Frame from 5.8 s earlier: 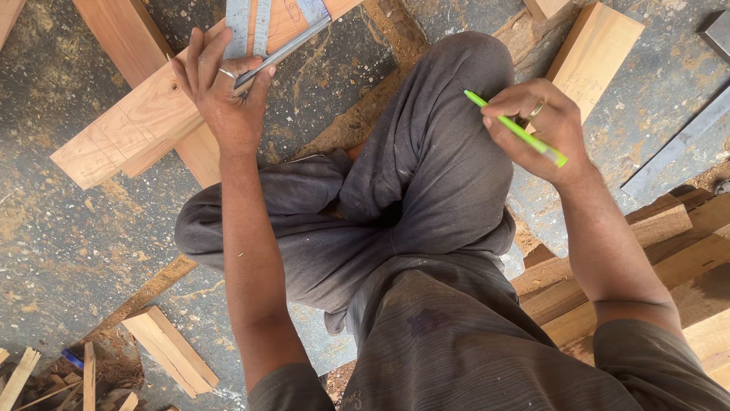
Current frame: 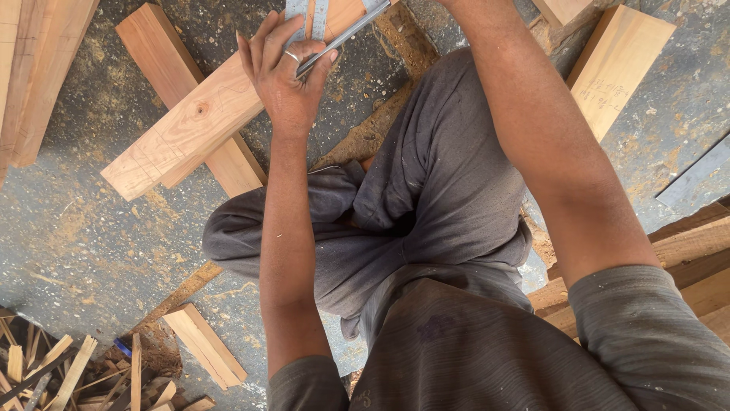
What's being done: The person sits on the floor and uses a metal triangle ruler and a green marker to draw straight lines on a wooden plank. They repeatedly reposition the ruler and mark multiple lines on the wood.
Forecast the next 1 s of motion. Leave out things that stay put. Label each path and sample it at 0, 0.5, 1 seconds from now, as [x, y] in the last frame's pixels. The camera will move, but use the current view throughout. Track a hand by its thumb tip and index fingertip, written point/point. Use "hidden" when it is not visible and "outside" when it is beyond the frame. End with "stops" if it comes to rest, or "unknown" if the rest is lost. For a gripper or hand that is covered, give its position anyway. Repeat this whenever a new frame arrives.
metal triangle ruler: [333, 21] [333, 13] [259, 61]
left hand: [337, 55]/[322, 55] [338, 55]/[318, 49] [268, 125]/[245, 127]

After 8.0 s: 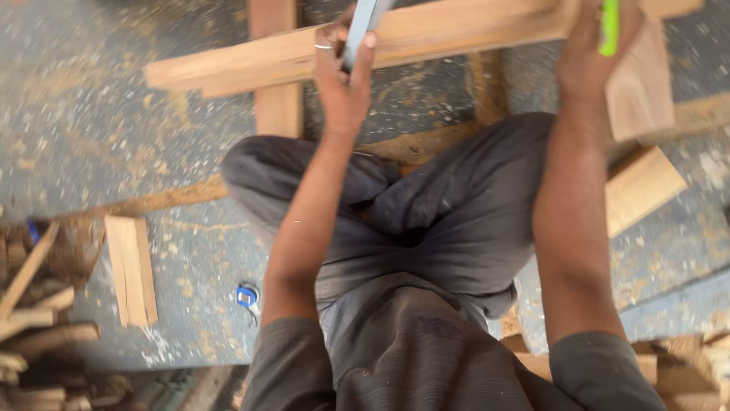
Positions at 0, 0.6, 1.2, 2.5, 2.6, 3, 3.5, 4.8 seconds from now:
metal triangle ruler: [365, 21] [368, 39] [318, 22] [325, 26] [326, 27] [322, 25] [307, 42] [307, 39]
green marker: hidden [458, 44] [368, 10] [363, 1] [365, 1] outside [242, 35] hidden
pinkish wooden plank with a knot: hidden [463, 62] [358, 32] stops
left hand: [371, 40]/[355, 41] [382, 92]/[391, 87] [352, 61]/[380, 60] [334, 47]/[367, 63] [334, 48]/[366, 63] [334, 48]/[367, 62] [337, 49]/[367, 64] [346, 48]/[369, 62]

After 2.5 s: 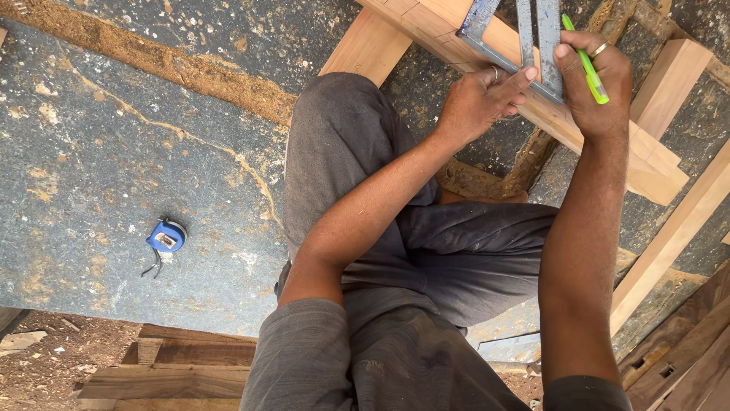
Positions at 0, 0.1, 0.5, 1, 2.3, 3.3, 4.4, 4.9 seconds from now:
metal triangle ruler: [519, 40] [519, 42] [517, 37] [482, 34] [476, 28] [495, 26] [462, 28] [465, 34]
green marker: [585, 59] [585, 60] [628, 50] [514, 4] hidden [577, 44] outside outside
left hand: [530, 75]/[516, 99] [530, 76]/[516, 99] [528, 75]/[513, 97] [530, 78]/[514, 100] [525, 78]/[514, 98] [505, 61]/[492, 87] stops
right hand: [561, 50]/[560, 41] [561, 50]/[560, 44] [607, 39]/[599, 14] [523, 5]/[500, 6] [496, 3]/outside [532, 29]/[533, 22] outside outside

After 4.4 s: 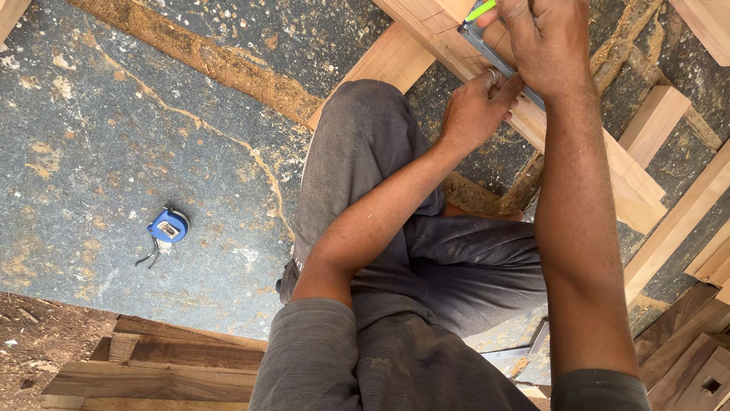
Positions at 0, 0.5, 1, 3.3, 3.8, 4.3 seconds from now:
metal triangle ruler: [485, 46] [486, 52] [471, 29] [437, 163] [444, 162] [465, 170]
green marker: [480, 10] [475, 12] [517, 6] [565, 290] [518, 318] [496, 316]
pinkish wooden plank with a knot: [508, 74] [508, 74] [508, 74] [636, 342] [644, 359] [644, 359]
left hand: [523, 79]/[507, 102] [523, 79]/[506, 103] [517, 81]/[505, 100] [411, 184]/[410, 189] [416, 182]/[414, 186] [441, 189]/[436, 194]
right hand: outside/[493, 5] outside/[495, 11] [487, 17]/[498, 12] [575, 275]/[571, 292] [520, 305]/[518, 311] [489, 299]/[500, 310]

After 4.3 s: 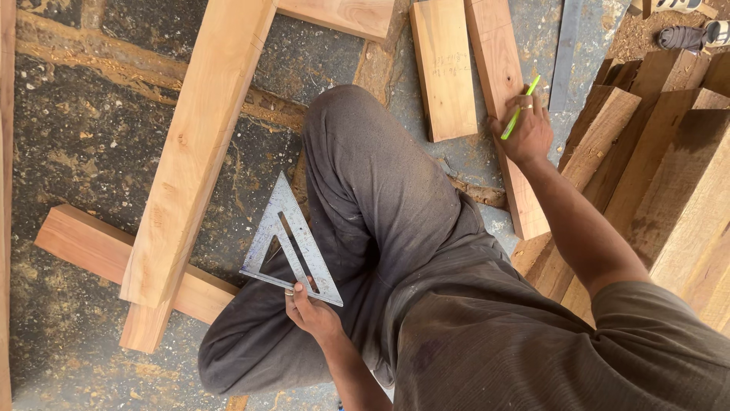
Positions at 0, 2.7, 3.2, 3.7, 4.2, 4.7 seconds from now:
metal triangle ruler: [287, 249] [241, 253] [233, 250] [189, 267] [125, 249] [130, 253]
green marker: [520, 108] hidden hidden outside outside outside
long yellowish wooden plank: [205, 120] hidden hidden [246, 79] [239, 101] [257, 87]
left hand: [298, 286]/[307, 280] [236, 290]/[232, 279] [229, 294]/[227, 279] [201, 312]/[199, 294] [147, 278]/[144, 266] [133, 279]/[134, 258]

